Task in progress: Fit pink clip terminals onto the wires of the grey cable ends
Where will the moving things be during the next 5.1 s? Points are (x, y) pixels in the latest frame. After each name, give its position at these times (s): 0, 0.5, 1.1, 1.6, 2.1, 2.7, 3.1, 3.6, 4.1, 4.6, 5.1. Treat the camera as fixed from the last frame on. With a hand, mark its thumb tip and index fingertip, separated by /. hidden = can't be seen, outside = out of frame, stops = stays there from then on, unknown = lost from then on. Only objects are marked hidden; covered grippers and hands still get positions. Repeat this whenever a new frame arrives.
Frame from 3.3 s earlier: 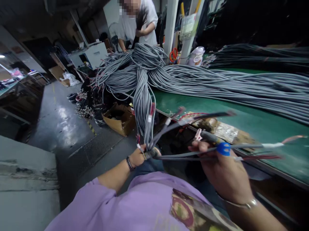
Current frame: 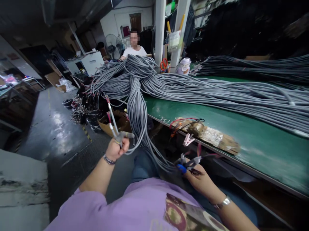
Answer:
bunch of grey cable ends: (117, 135) (176, 154) (178, 162) (169, 154) (171, 147) (161, 151) (154, 145) (176, 155) (163, 149) (169, 159) (120, 138)
left hand: (123, 134)/(132, 141) (173, 164)/(175, 166) (167, 178)/(174, 173) (169, 160)/(177, 153) (180, 152)/(183, 154) (169, 154)/(171, 159) (169, 152)/(164, 156) (179, 177)/(182, 160) (171, 159)/(171, 159) (170, 176)/(171, 171) (125, 146)/(123, 146)
right hand: (177, 168)/(180, 173) (172, 160)/(173, 167) (173, 166)/(169, 164) (166, 164)/(167, 163) (166, 164)/(168, 163) (171, 156)/(169, 159) (176, 156)/(173, 164) (171, 159)/(169, 153) (179, 158)/(172, 152) (173, 160)/(169, 164) (214, 166)/(215, 174)

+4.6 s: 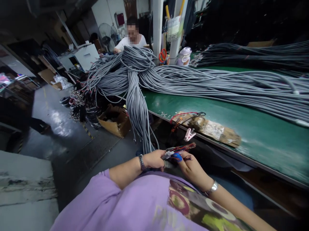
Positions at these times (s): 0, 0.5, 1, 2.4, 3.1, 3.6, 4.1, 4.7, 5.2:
bunch of grey cable ends: (170, 154) (120, 135) (161, 142) (165, 141) (169, 144) (169, 145) (167, 143) (164, 142) (164, 143)
left hand: (172, 170)/(173, 165) (125, 143)/(124, 143) (172, 148)/(173, 153) (182, 147)/(176, 151) (183, 151)/(177, 154) (184, 152)/(176, 155) (181, 150)/(176, 154) (179, 148)/(175, 151) (179, 148)/(174, 154)
right hand: (174, 155)/(170, 159) (214, 158)/(215, 165) (176, 164)/(175, 162) (184, 149)/(186, 154) (183, 146)/(184, 151) (179, 148)/(180, 151) (195, 145)/(191, 149) (181, 153)/(185, 158) (180, 149)/(182, 152)

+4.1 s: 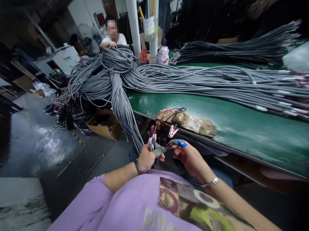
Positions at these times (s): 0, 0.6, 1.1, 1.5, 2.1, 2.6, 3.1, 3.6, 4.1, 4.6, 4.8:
bunch of grey cable ends: (153, 142) (151, 142) (151, 142) (149, 138) (159, 136) (159, 136) (158, 138) (158, 137) (156, 139) (157, 135) (159, 135)
left hand: (166, 147)/(163, 151) (164, 146)/(162, 149) (164, 146)/(161, 152) (163, 144)/(159, 147) (173, 143)/(168, 145) (172, 145)/(168, 147) (173, 146)/(168, 149) (173, 143)/(168, 147) (171, 146)/(166, 149) (171, 141)/(167, 144) (174, 141)/(169, 145)
right hand: (177, 140)/(175, 145) (166, 150)/(170, 155) (165, 147)/(167, 149) (179, 137)/(175, 142) (178, 125)/(169, 132) (181, 124)/(169, 132) (175, 127)/(169, 132) (177, 124)/(170, 130) stops

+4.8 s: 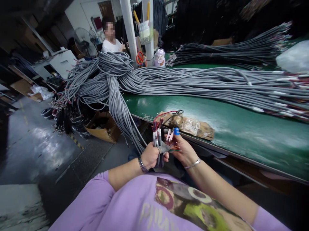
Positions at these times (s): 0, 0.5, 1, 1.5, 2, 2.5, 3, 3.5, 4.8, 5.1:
bunch of grey cable ends: (157, 139) (155, 143) (154, 139) (150, 142) (153, 140) (154, 142) (154, 146) (154, 146) (156, 138) (155, 140)
left hand: (172, 146)/(167, 149) (170, 151)/(164, 153) (170, 145)/(165, 149) (165, 148)/(161, 151) (168, 142)/(164, 148) (168, 145)/(165, 150) (168, 150)/(164, 155) (168, 152)/(166, 157) (171, 144)/(169, 149) (170, 147)/(167, 150)
right hand: (176, 127)/(167, 135) (176, 128)/(169, 134) (173, 128)/(168, 134) (173, 130)/(168, 133) (175, 129)/(165, 135) (178, 128)/(169, 134) (168, 150)/(167, 152) (165, 151)/(165, 152) (176, 127)/(168, 136) (179, 126)/(169, 135)

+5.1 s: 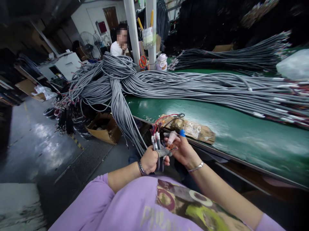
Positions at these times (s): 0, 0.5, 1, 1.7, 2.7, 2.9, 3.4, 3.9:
left hand: (171, 149)/(168, 153) (169, 146)/(167, 150) (171, 145)/(168, 151) (169, 153)/(166, 157) (169, 153)/(166, 158) (170, 154)/(167, 160) (167, 151)/(164, 157) (165, 149)/(164, 153)
right hand: (180, 129)/(170, 137) (175, 133)/(172, 139) (176, 131)/(167, 137) (168, 152)/(168, 154) (166, 149)/(167, 151) (168, 147)/(167, 149) (164, 150)/(167, 153) (173, 143)/(170, 148)

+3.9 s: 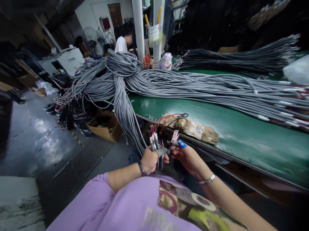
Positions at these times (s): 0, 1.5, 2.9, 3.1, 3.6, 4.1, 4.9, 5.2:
bunch of grey cable ends: (154, 142) (160, 140) (157, 141) (156, 142) (163, 150) (156, 144) (157, 144) (155, 141)
left hand: (169, 148)/(166, 153) (175, 145)/(173, 151) (172, 146)/(170, 150) (170, 147)/(168, 152) (176, 156)/(171, 159) (170, 149)/(167, 155) (171, 149)/(167, 154) (171, 147)/(168, 152)
right hand: (176, 143)/(172, 147) (180, 130)/(172, 137) (182, 132)/(172, 136) (185, 133)/(172, 139) (170, 149)/(171, 154) (171, 149)/(173, 153) (170, 147)/(172, 151) (181, 140)/(177, 146)

